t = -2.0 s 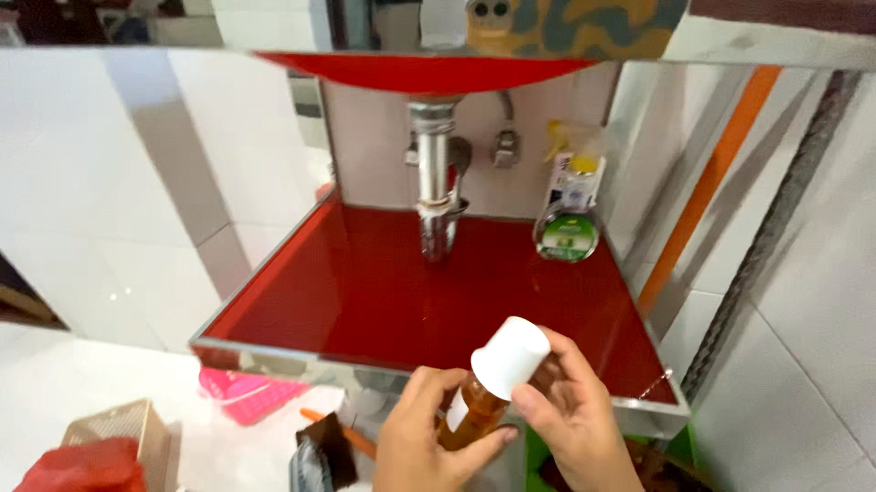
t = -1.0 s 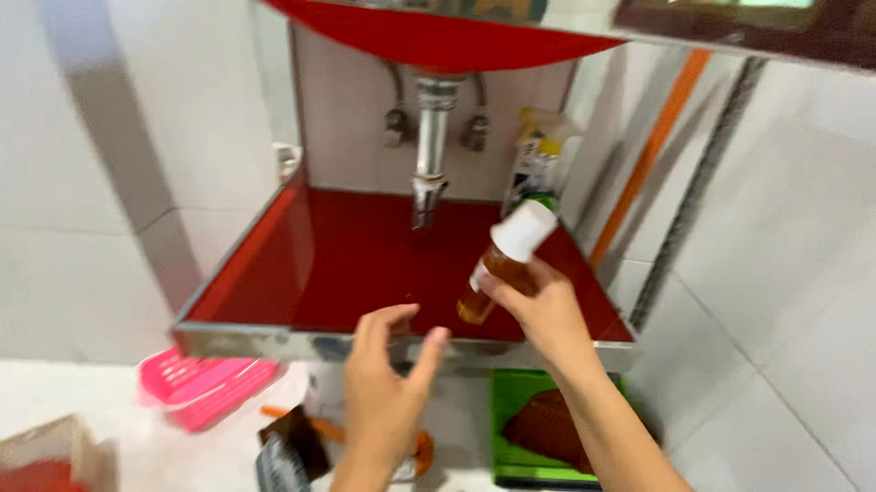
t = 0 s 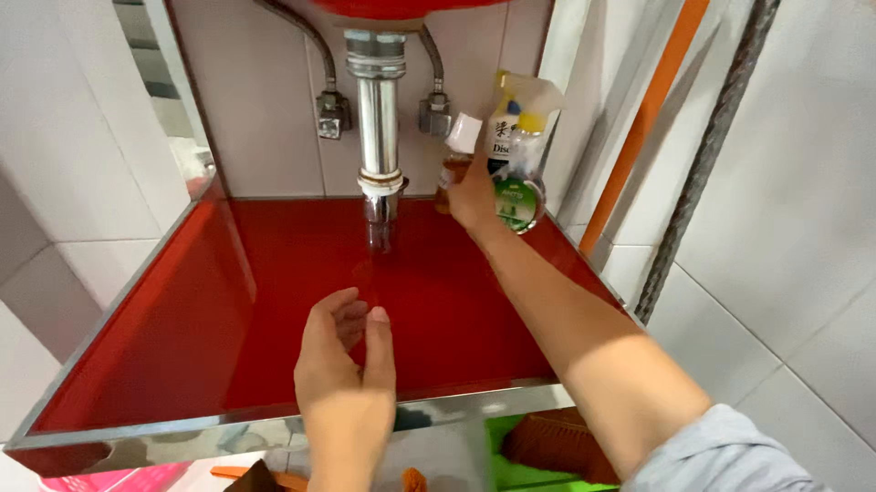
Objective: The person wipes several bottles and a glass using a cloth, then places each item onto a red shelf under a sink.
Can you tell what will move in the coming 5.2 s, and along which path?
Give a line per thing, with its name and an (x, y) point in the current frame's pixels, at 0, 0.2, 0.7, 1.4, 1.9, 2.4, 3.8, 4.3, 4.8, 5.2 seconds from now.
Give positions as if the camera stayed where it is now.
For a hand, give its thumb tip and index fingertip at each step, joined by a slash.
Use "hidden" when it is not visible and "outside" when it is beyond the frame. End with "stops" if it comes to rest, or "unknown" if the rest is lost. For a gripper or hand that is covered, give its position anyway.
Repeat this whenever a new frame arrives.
amber bottle with white cap: (456, 164) (470, 159) (472, 144) hidden hidden hidden hidden hidden hidden hidden
left hand: (378, 312)/(352, 296) (382, 311)/(355, 296) (389, 312)/(357, 299) outside outside outside outside outside outside outside
right hand: (453, 175)/(470, 150) (461, 187)/(479, 155) (466, 171)/(471, 149) outside outside outside outside outside outside outside

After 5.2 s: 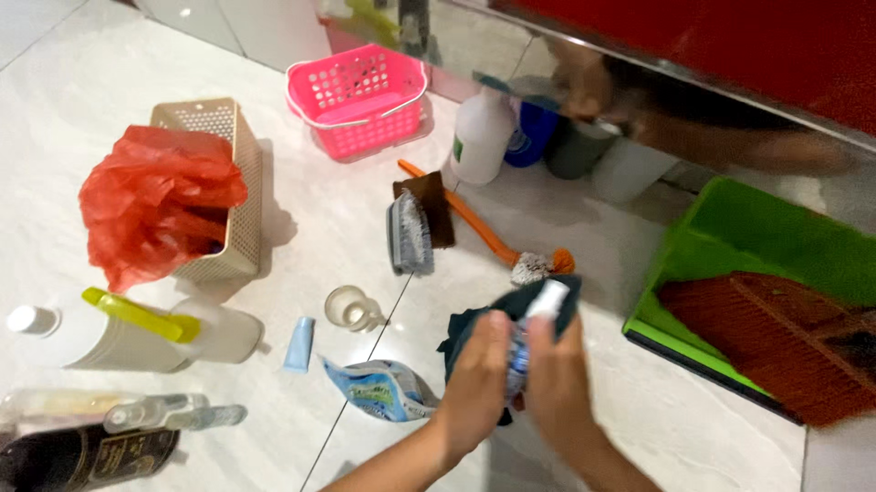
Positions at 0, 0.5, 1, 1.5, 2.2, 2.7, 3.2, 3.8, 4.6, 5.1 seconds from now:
small clear spray bottle with blue label: (526, 342) (513, 359) (528, 364) (500, 298) (543, 320) (517, 279) (656, 258) outside outside hidden
dark green cloth: (500, 325) (536, 326) (538, 367) (497, 341) (528, 413) (503, 392) (547, 380) stops
left hand: (493, 316)/(531, 335) (494, 315)/(530, 342) (522, 315)/(506, 369) (464, 283)/(505, 308) (560, 311)/(559, 288) (538, 290)/(527, 274) (701, 288)/(695, 227) outside outside (531, 273)/(539, 238)
right hand: (546, 318)/(537, 318) (540, 305)/(529, 278) (596, 301)/(567, 290) (466, 394)/(475, 332) (581, 297)/(528, 291) (529, 329)/(504, 333) (618, 304)/(659, 237) outside outside (508, 328)/(504, 304)

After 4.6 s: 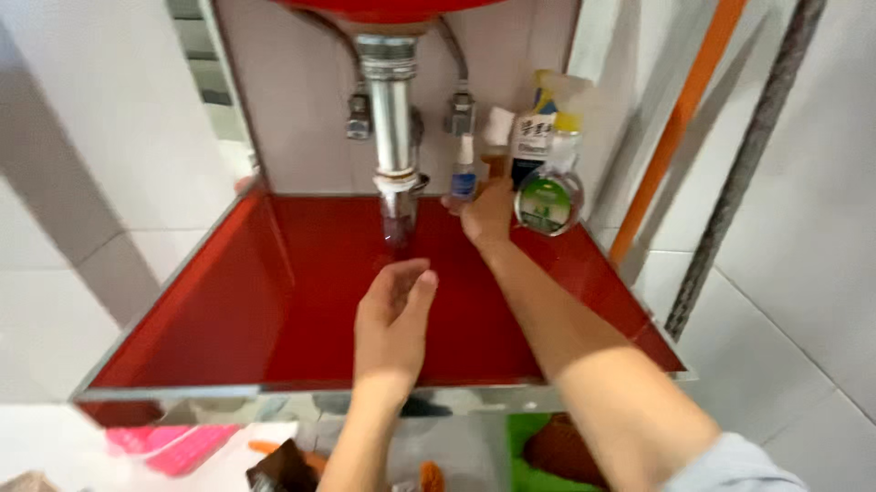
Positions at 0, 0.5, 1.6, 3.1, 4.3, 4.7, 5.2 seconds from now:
left hand: (427, 275)/(429, 264) outside outside outside outside outside outside
right hand: (447, 198)/(472, 175) outside outside outside outside outside outside

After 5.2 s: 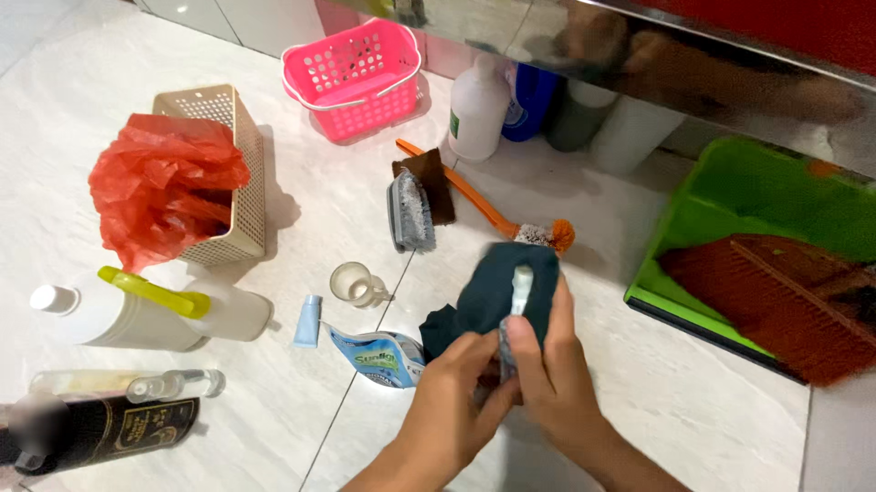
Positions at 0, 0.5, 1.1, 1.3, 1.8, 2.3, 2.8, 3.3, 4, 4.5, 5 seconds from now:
small clear spray bottle with blue label: (513, 328) (491, 286) (540, 279) (772, 189) outside outside outside stops
dark green cloth: (495, 301) (503, 354) (526, 364) (526, 364) (526, 364) (526, 364) (526, 364) (479, 353) (485, 353) (449, 346) (451, 352)
small light blue tube: (308, 323) (308, 323) (308, 323) (308, 323) (308, 323) (308, 323) (308, 323) (308, 323) (276, 314) (446, 411) (496, 417)
left hand: (518, 388)/(516, 345) (493, 323)/(477, 290) (518, 312)/(500, 277) (626, 271)/(632, 227) outside outside outside (253, 315)/(270, 306) (283, 326)/(266, 302) (430, 373)/(463, 421) (489, 388)/(506, 414)
right hand: (522, 322)/(527, 284) (490, 337)/(490, 310) (524, 340)/(549, 282) (624, 257)/(657, 192) outside outside outside (472, 356)/(484, 340) (514, 323)/(507, 334) (490, 372)/(478, 356) (502, 355)/(502, 355)

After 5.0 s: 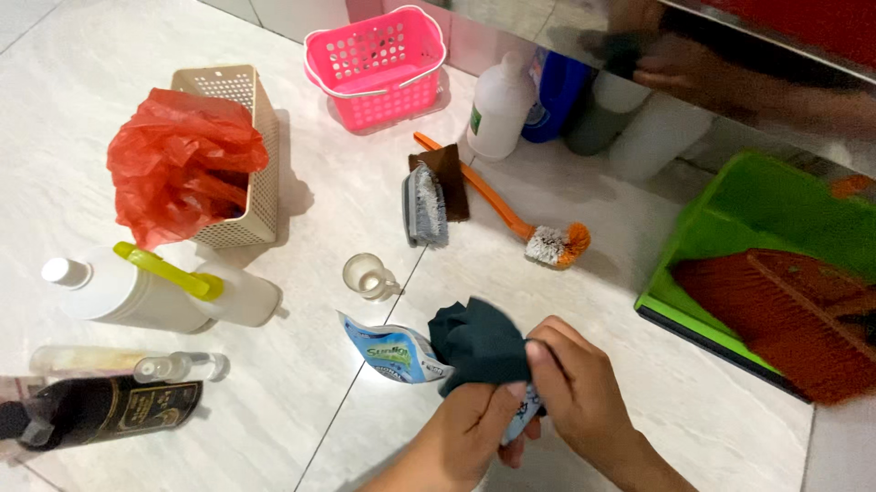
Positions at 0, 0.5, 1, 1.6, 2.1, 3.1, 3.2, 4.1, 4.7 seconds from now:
dark green cloth: (479, 344) (514, 300) (522, 394) (503, 365) (527, 351) (624, 296) (624, 296) (482, 354) (453, 327)
small light blue tube: (521, 413) (500, 324) (522, 345) (435, 277) (800, 100) outside outside hidden hidden
blue and white refill pouch: (391, 351) (391, 351) (391, 351) (391, 351) hidden hidden hidden (388, 349) (276, 366)
left hand: (515, 383)/(529, 410) (491, 344)/(504, 313) (525, 367)/(533, 351) (419, 305)/(413, 269) (724, 175)/(739, 74) outside outside (344, 361)/(346, 315) (216, 373)/(234, 360)
right hand: (530, 350)/(529, 350) (515, 356)/(523, 311) (551, 347)/(529, 355) (538, 353)/(541, 366) (810, 134)/(792, 99) outside outside (506, 302)/(496, 312) (457, 278)/(457, 267)

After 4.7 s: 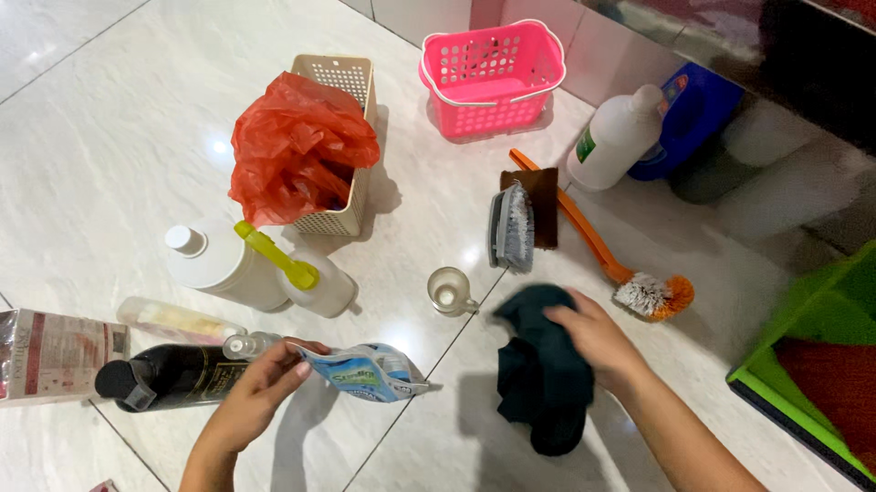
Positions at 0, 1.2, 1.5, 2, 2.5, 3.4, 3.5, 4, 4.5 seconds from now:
dark green cloth: (545, 369) (605, 460) (578, 406) (623, 442) (593, 433) (602, 393) (569, 411) (538, 386) (657, 401)
blue and white refill pouch: (363, 372) (402, 379) stops
clear glass mug: (450, 291) (534, 384) (540, 383) (548, 387) (561, 407) (554, 366) (553, 362) (550, 343) (542, 404)
left hand: (308, 368)/(324, 356) (531, 394)/(516, 365) (506, 351)/(523, 382) (562, 425)/(539, 368) (552, 398)/(544, 381) (568, 426)/(549, 379) (559, 404)/(539, 379) (518, 366)/(534, 371) (529, 366)/(532, 410)
right hand: (554, 318)/(550, 303) (576, 396)/(563, 410) (574, 419)/(575, 409) (616, 366)/(602, 384) (591, 464)/(572, 430) (545, 449)/(561, 374) (559, 395)/(570, 346) (552, 428)/(549, 391) outside/(582, 429)

